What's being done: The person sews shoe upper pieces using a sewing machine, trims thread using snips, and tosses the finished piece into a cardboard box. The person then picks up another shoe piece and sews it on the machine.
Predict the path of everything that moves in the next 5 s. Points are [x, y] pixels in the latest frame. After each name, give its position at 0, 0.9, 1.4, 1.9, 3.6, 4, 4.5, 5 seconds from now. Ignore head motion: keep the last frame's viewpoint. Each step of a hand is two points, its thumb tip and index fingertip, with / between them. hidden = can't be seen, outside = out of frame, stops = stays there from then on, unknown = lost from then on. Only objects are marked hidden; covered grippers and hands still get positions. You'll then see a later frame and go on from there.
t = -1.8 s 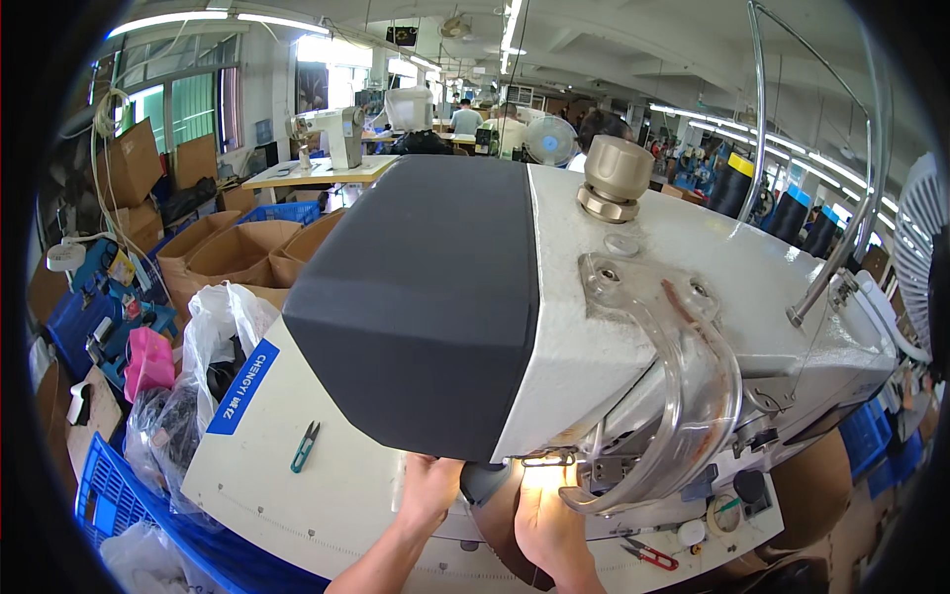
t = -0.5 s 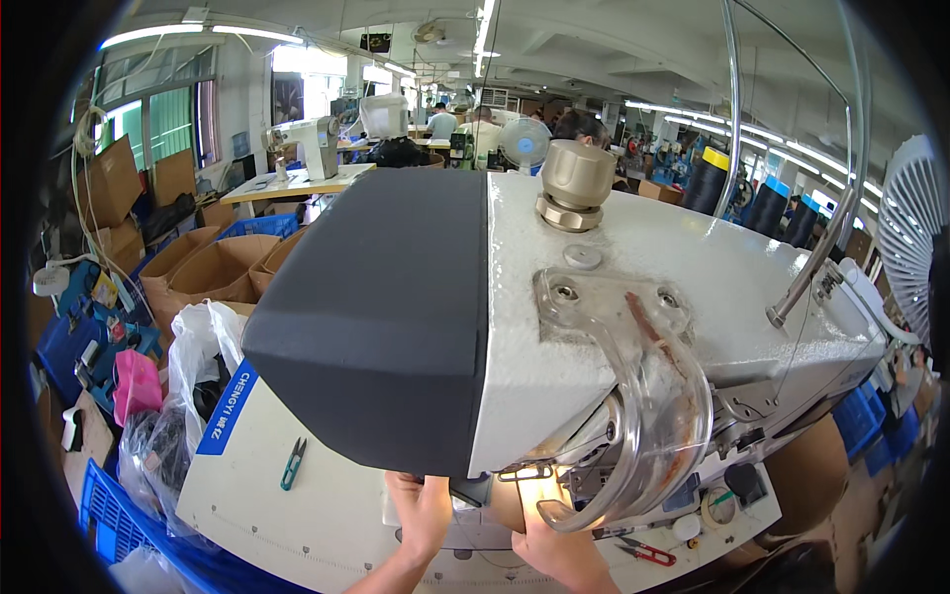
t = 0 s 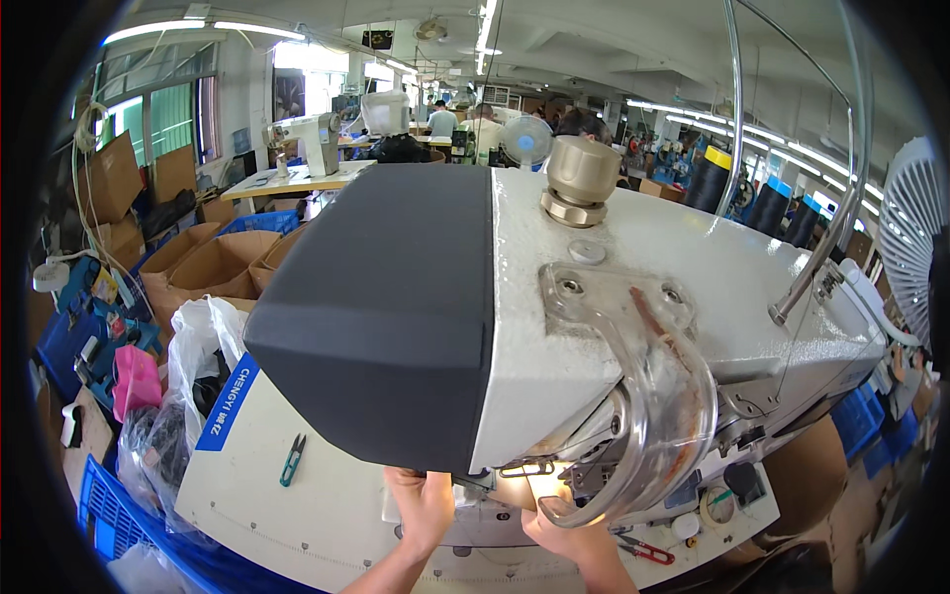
brown and black boot upper: [493, 487] [402, 477] [390, 539] [375, 510] [351, 453] [367, 460] [369, 491] [368, 481]
left hand: [439, 443]/[446, 473] [431, 473]/[444, 478] outside [299, 551]/[242, 497] [291, 419]/[274, 387] [284, 427]/[272, 394] [270, 493]/[254, 458] [279, 491]/[264, 455]
right hand: [525, 505]/[532, 501] [550, 489]/[553, 479] [490, 530]/[477, 539] [482, 500]/[476, 520] [503, 513]/[491, 498] [495, 515]/[488, 490] [479, 550]/[481, 545] [489, 535]/[496, 531]

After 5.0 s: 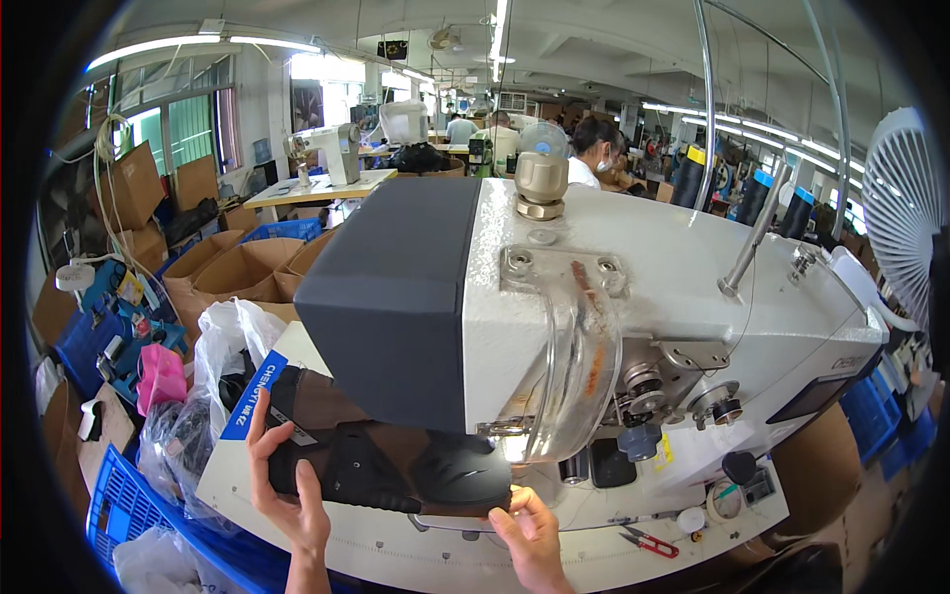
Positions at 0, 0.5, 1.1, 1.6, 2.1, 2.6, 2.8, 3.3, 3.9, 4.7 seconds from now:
brown and black boot upper: [383, 457] [384, 461] [393, 455] [388, 445] [390, 423] [374, 483] [381, 484] [427, 567] [458, 582] [457, 579]
teal thread snips: hidden hidden hidden hidden [315, 445] [287, 465] [286, 465] [286, 518] [367, 592] [349, 569]
left hand: [301, 464]/[289, 431] [301, 456]/[289, 425] [307, 430]/[300, 400] [312, 399]/[309, 376] [309, 458]/[303, 441] [291, 498]/[280, 468] [279, 481]/[273, 467] [297, 518]/[295, 487] [389, 592]/[375, 576] [371, 566]/[364, 558]
right hand: [493, 515]/[500, 512] [488, 516]/[495, 514] [490, 503]/[492, 500] [496, 495]/[493, 489] [501, 488]/[501, 476] [419, 531]/[448, 514] [421, 538]/[436, 537] outside outside outside

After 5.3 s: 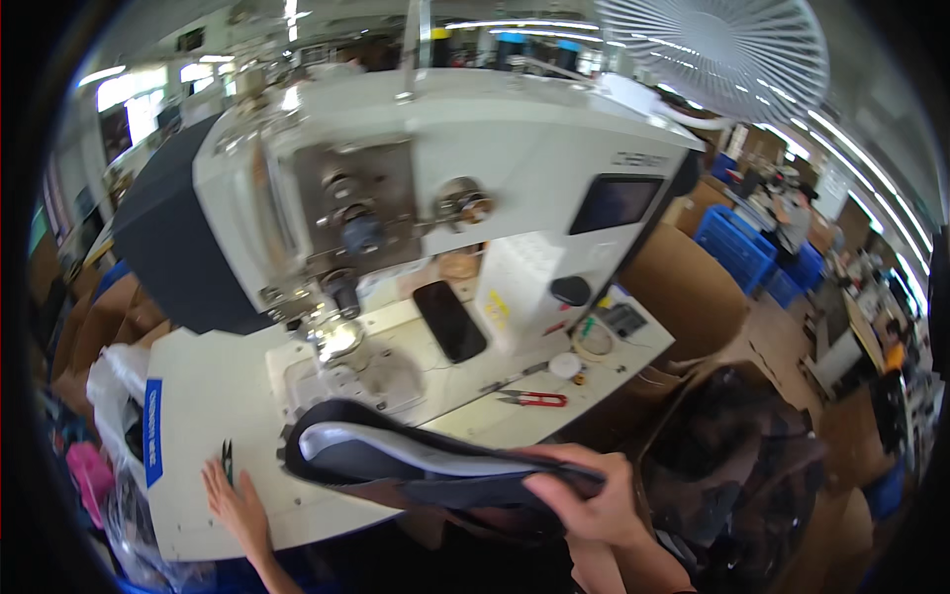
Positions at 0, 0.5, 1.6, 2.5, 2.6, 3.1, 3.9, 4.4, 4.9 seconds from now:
brown and black boot upper: [438, 472] [899, 424] hidden hidden hidden hidden hidden hidden hidden
brown and black boot upper: hidden hidden [598, 464] [379, 420] [383, 416] [382, 415] [387, 430] [379, 423] [382, 422]
left hand: [242, 477]/[214, 460] [249, 469]/[219, 456] [383, 508]/[352, 442] [305, 346]/[302, 335] [307, 346]/[306, 334] [303, 351]/[305, 341] [306, 363]/[309, 352] [304, 363]/[304, 353] [301, 352]/[301, 340]

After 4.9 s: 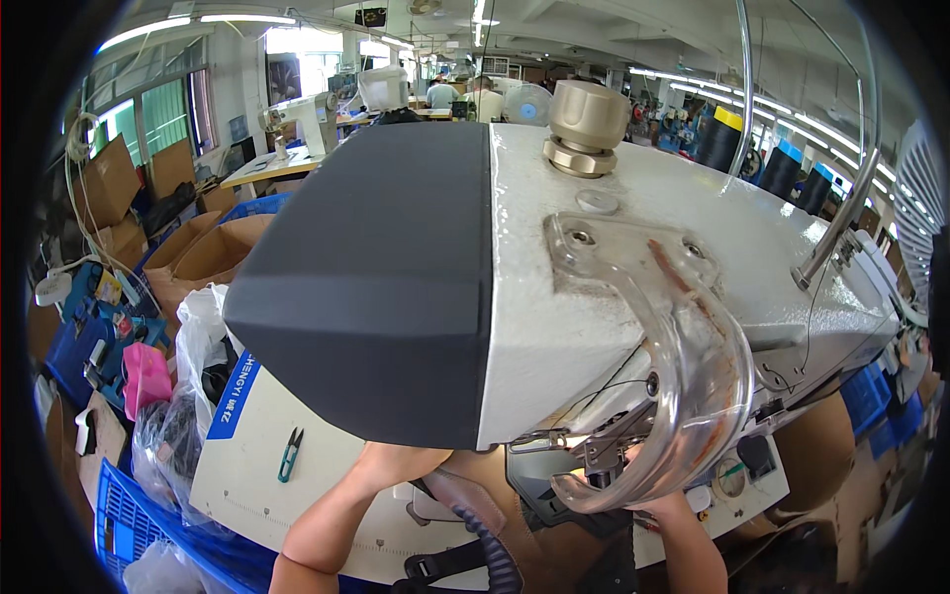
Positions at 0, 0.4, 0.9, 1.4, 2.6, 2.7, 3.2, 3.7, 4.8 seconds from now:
right hand: [576, 490]/[584, 469] [553, 509]/[582, 472] [534, 506]/[574, 459] [532, 506]/[566, 458] [530, 511]/[575, 470] [530, 509]/[570, 466] [541, 508]/[576, 460] [536, 499]/[580, 442] [543, 506]/[529, 485]

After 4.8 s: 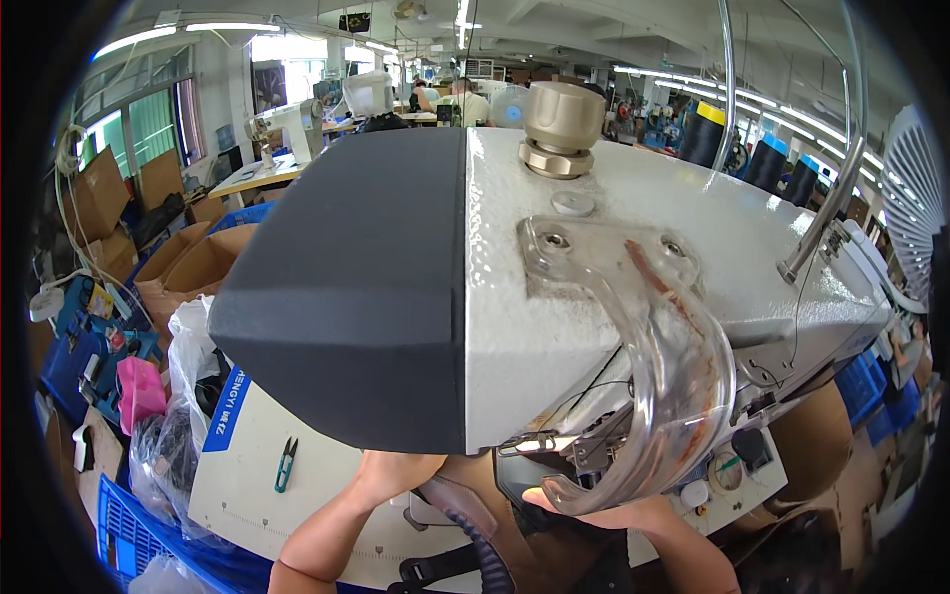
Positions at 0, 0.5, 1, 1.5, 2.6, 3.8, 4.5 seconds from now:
brown and black boot upper: [520, 532] [522, 533] [518, 530] [514, 531] [512, 526] [470, 536] [460, 527]
right hand: [538, 505]/[523, 484] [537, 507]/[546, 474] [549, 501]/[545, 464] [544, 501]/[546, 466] [562, 482]/[573, 476] [537, 477]/[555, 451] [549, 481]/[556, 462]

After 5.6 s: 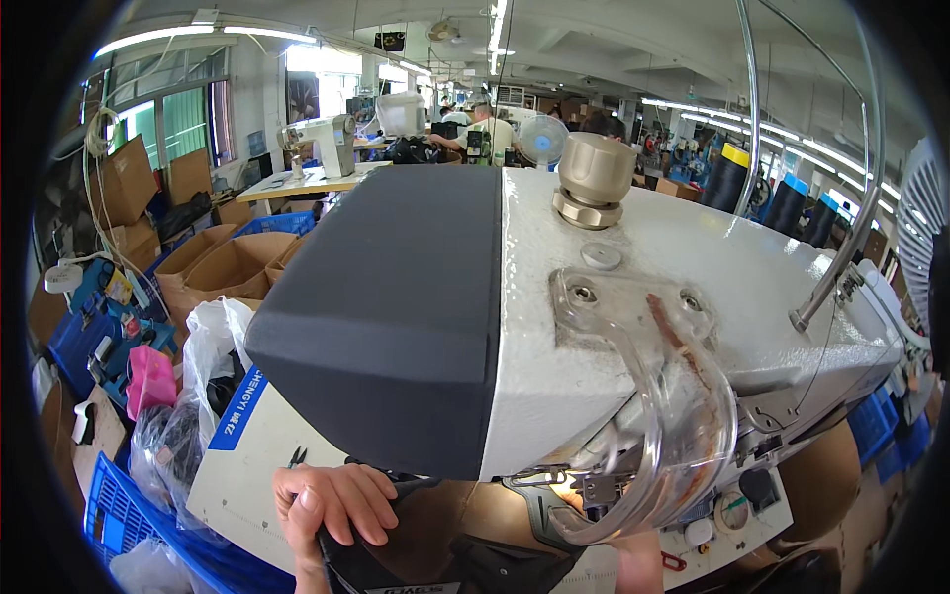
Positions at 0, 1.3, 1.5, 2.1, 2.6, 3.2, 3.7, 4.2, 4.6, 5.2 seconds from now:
brown and black boot upper: [453, 538] [443, 515] [440, 522] [433, 508] [435, 504] [434, 506] [476, 551] [488, 547] [525, 534] [536, 518]
left hand: [306, 488]/[345, 535] [259, 467]/[303, 436] [295, 524]/[325, 457] [281, 437]/[334, 424] [287, 414]/[339, 409] [281, 433]/[328, 421] [339, 572]/[405, 522] outside outside/[612, 568] [457, 481]/[448, 451]
right hand: [569, 503]/[574, 497] [541, 506]/[556, 519] [549, 502]/[563, 531] [538, 510]/[546, 512] [531, 509]/[541, 503] [530, 508]/[539, 518] [612, 567]/[612, 527] outside [692, 547]/[699, 500] [678, 462]/[700, 425]

